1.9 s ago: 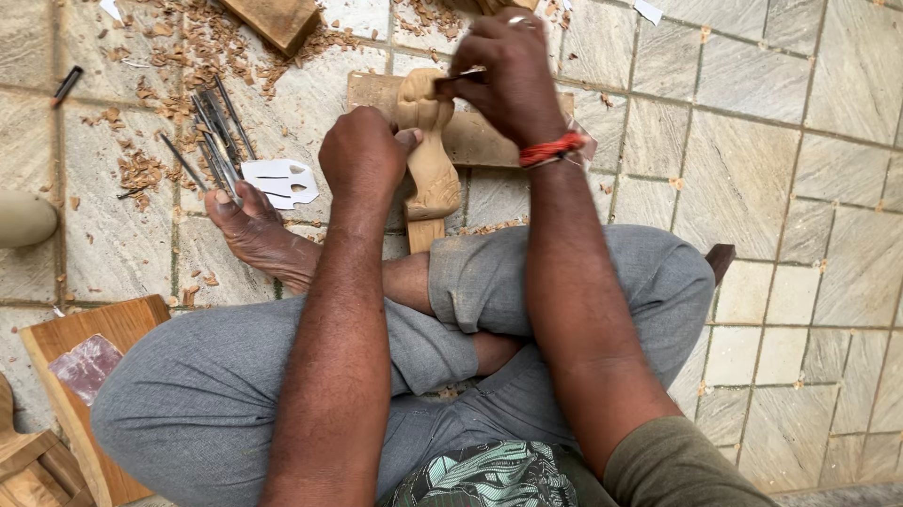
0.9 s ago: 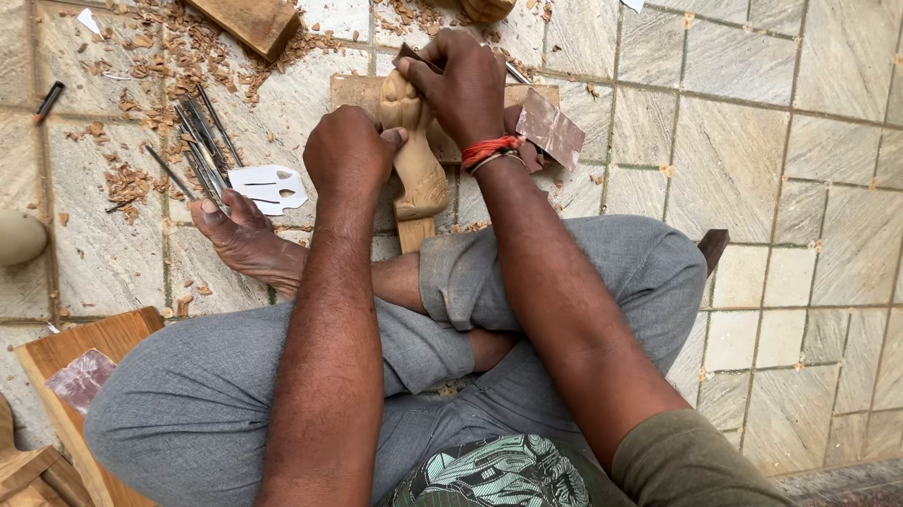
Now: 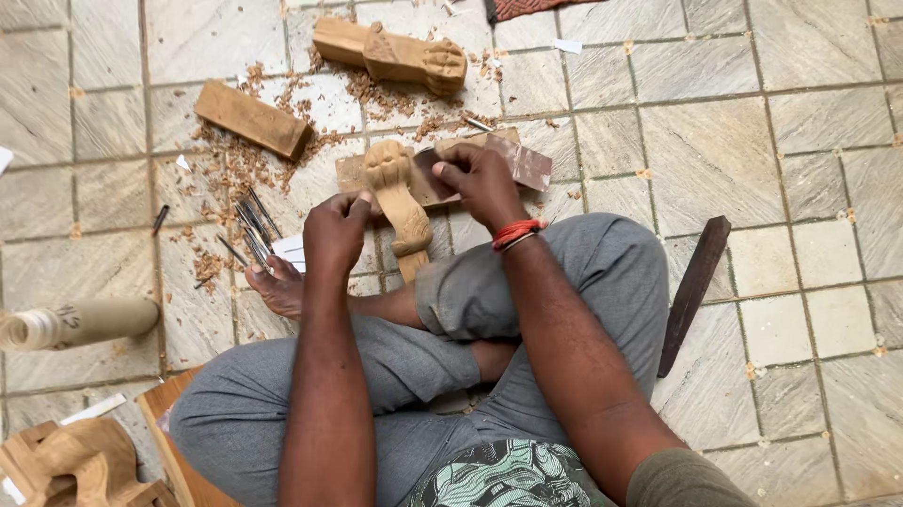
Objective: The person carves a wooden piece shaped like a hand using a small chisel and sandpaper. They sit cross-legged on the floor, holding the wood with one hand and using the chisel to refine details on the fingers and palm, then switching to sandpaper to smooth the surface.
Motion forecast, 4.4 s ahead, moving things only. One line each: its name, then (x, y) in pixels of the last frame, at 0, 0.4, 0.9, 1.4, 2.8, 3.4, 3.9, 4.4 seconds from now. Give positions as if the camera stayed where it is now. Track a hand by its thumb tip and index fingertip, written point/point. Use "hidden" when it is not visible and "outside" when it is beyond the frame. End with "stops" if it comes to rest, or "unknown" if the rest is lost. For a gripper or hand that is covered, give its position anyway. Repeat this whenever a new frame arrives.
small folded maroon sandpaper piece: (430, 169) (377, 215) (387, 223) (391, 206) (380, 196) (382, 200) (380, 211) (375, 217)
left hand: (372, 198)/(372, 201) (367, 209)/(366, 209) (386, 218)/(371, 217) (392, 214)/(375, 222) (383, 203)/(374, 214) (393, 210)/(372, 223) (382, 215)/(363, 217) (380, 225)/(364, 209)
right hand: (439, 170)/(436, 165) (405, 239)/(394, 205) (402, 258)/(399, 219) (399, 246)/(398, 208) (411, 246)/(382, 197) (415, 254)/(395, 204) (460, 157)/(454, 134) (471, 137)/(464, 110)

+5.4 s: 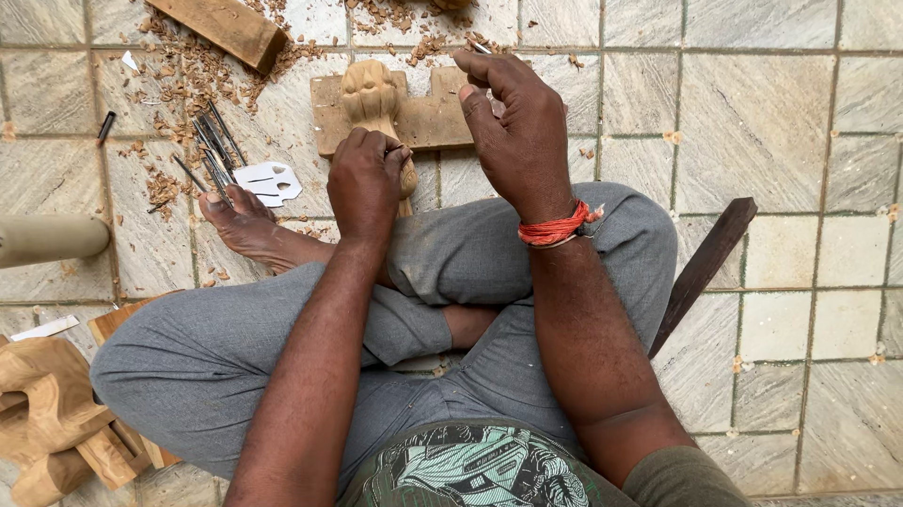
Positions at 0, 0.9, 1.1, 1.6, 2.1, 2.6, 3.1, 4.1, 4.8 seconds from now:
small folded maroon sandpaper piece: (395, 146) (387, 177) (396, 158) (396, 170) (395, 183) (399, 189) (408, 177) stops
left hand: (405, 156)/(392, 162) (397, 171)/(379, 176) (405, 166)/(384, 168) (412, 148)/(395, 145) (406, 192)/(387, 180) (401, 190)/(395, 186) (405, 186)/(397, 186) stops
right hand: (467, 94)/(461, 59) (467, 94)/(463, 67) (461, 101)/(455, 72) (469, 98)/(464, 71) (478, 98)/(473, 69) (471, 100)/(469, 72) (465, 102)/(462, 74) (463, 106)/(457, 79) (460, 115)/(457, 86)

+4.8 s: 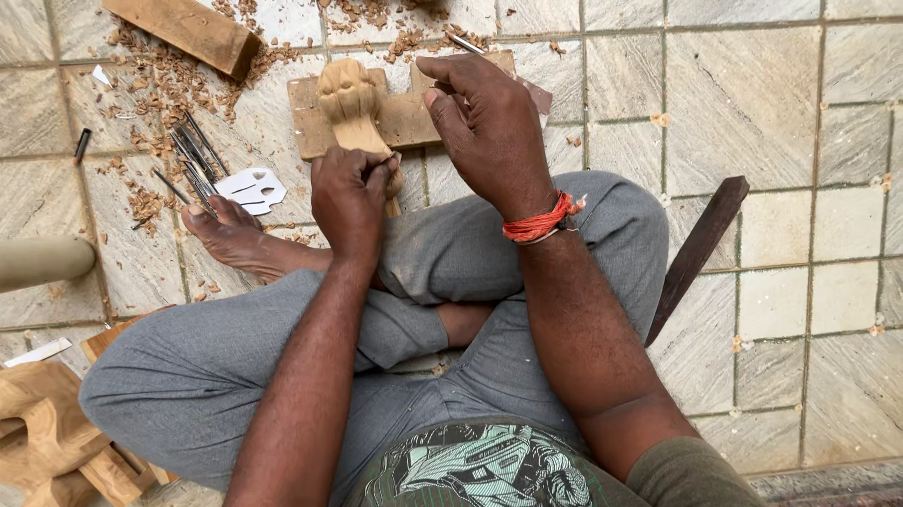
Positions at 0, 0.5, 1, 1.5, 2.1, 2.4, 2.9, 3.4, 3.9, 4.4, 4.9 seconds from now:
carved wooden paw-shaped leg: (360, 135) (360, 135) (360, 135) (360, 135) (378, 164) (369, 181) (237, 300) (178, 289) (212, 258) (223, 240) (251, 249)
small folded maroon sandpaper piece: (384, 161) (381, 175) (391, 175) (403, 118) (494, 81) (488, 91) (376, 202) (350, 185) (350, 179) (349, 174) (348, 169)
left hand: (390, 163)/(377, 168) (389, 180)/(374, 180) (403, 182)/(384, 179) (415, 127)/(408, 117) (399, 194)/(348, 192) (347, 192)/(315, 161) (329, 234)/(288, 181) (273, 174)/(266, 161) (277, 163)/(273, 157) (270, 163)/(265, 152) (283, 178)/(275, 164)
right hand: (433, 89)/(428, 57) (432, 77)/(425, 48) (436, 84)/(427, 57) (406, 127)/(394, 125) (497, 74)/(486, 54) (486, 91)/(479, 88) (375, 203)/(385, 198) (350, 194)/(363, 190) (349, 193)/(367, 197) (347, 196)/(374, 199) (353, 183)/(375, 184)

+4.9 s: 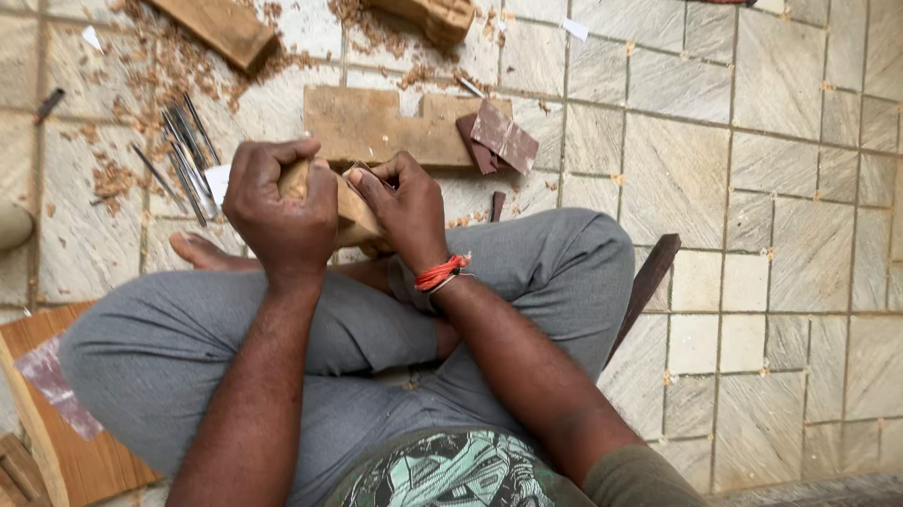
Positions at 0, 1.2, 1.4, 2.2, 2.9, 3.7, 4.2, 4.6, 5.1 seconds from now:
carved wooden paw-shaped leg: (347, 208) (284, 182) (272, 180) (273, 179) (272, 174) (281, 171) (283, 165) (302, 173) (308, 167)
small folded maroon sandpaper piece: (356, 175) (347, 166) (333, 197) (343, 181) (344, 194) (348, 192) (349, 193) (362, 169) (358, 168)
left hand: (309, 166)/(307, 151) (251, 91)/(272, 91) (253, 91)/(276, 91) (263, 86)/(286, 94) (253, 87)/(279, 97) (265, 88)/(288, 96) (262, 85)/(285, 89) (266, 93)/(286, 97) (262, 93)/(280, 91)
right hand: (359, 189)/(377, 194) (367, 179)/(345, 168) (348, 195)/(329, 187) (351, 186)/(336, 184) (359, 200)/(344, 198) (355, 193)/(345, 194) (357, 189)/(353, 189) (358, 201)/(356, 200) (352, 194)/(344, 191)

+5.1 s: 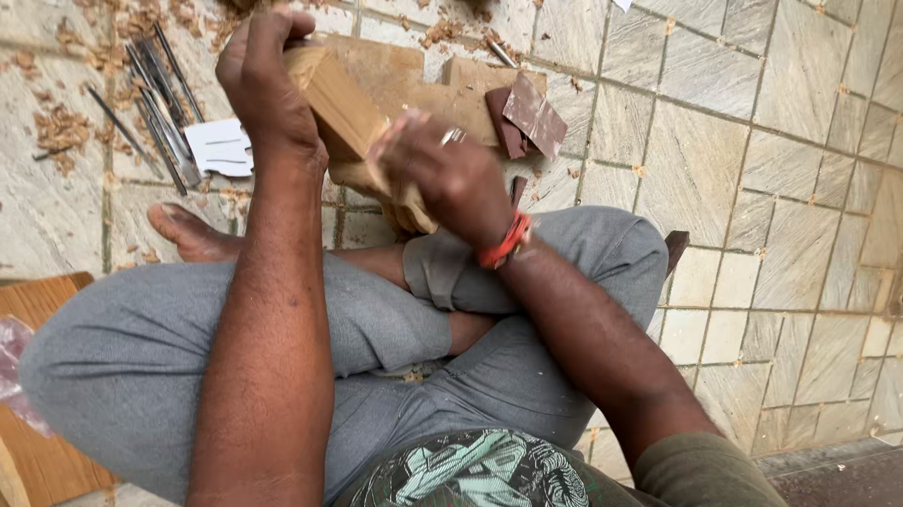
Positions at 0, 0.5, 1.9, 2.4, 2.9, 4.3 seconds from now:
carved wooden paw-shaped leg: (361, 141) (368, 149) (355, 153) (350, 149) (352, 155) (343, 148)
small folded maroon sandpaper piece: (394, 138) (448, 127) (401, 193) (392, 169) (415, 177) (407, 147)
left hand: (282, 27)/(301, 27) (275, 33)/(295, 33) (261, 37)/(284, 39) (259, 42)/(276, 41) (254, 44)/(271, 38) (228, 26)/(244, 28)
right hand: (384, 167)/(376, 164) (452, 126)/(442, 115) (396, 185)/(400, 186) (389, 176)/(396, 177) (414, 173)/(413, 171) (406, 142)/(405, 134)

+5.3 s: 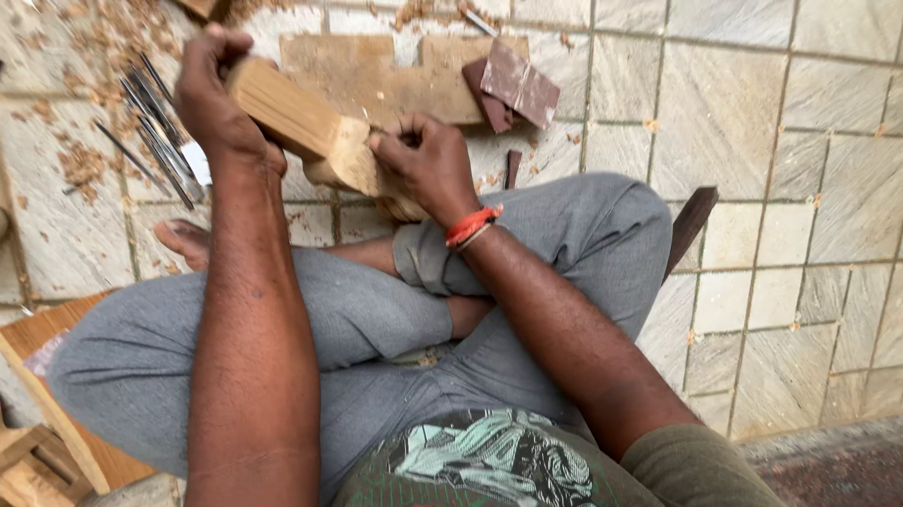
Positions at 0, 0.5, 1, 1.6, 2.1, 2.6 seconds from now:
carved wooden paw-shaped leg: (333, 145) (332, 143) (307, 130) (352, 195) (358, 210) (357, 220)
small folded maroon sandpaper piece: (381, 137) (391, 156) (468, 107) (386, 144) (389, 147) (393, 154)
left hand: (209, 38)/(235, 43) (212, 40)/(233, 45) (151, 45)/(171, 41) (285, 199)/(291, 185) (293, 210)/(298, 193) (286, 220)/(290, 204)
right hand: (376, 146)/(386, 148) (384, 153)/(392, 153) (469, 92)/(466, 97) (380, 137)/(388, 146) (383, 141)/(394, 148) (384, 147)/(395, 154)

